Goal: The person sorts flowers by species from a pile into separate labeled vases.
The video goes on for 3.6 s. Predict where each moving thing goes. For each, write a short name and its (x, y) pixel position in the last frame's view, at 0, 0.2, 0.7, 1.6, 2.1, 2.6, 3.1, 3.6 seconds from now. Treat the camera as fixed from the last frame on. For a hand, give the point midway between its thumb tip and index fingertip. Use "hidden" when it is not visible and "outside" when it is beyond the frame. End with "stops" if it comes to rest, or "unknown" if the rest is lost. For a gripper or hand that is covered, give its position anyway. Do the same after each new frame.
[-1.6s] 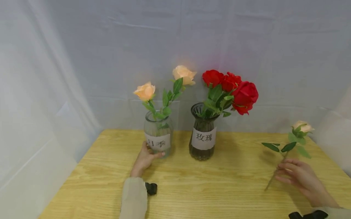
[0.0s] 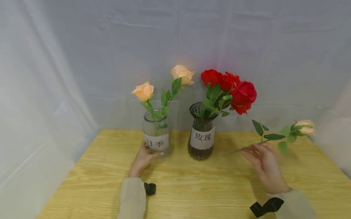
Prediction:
peach rose with leafy stem: (271, 139) (268, 138) (262, 137) (246, 140) (238, 141) (232, 141) (219, 137) (209, 132)
right hand: (248, 143) (244, 142) (236, 140) (218, 138) (207, 137) (197, 132) (182, 128) (174, 126)

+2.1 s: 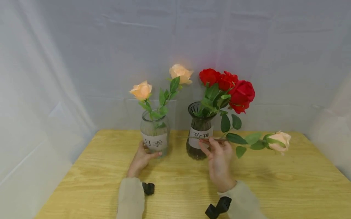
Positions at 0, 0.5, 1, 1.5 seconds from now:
peach rose with leafy stem: (236, 140) (230, 140) (218, 136) (207, 131)
right hand: (206, 136) (195, 132) (181, 128) (172, 125)

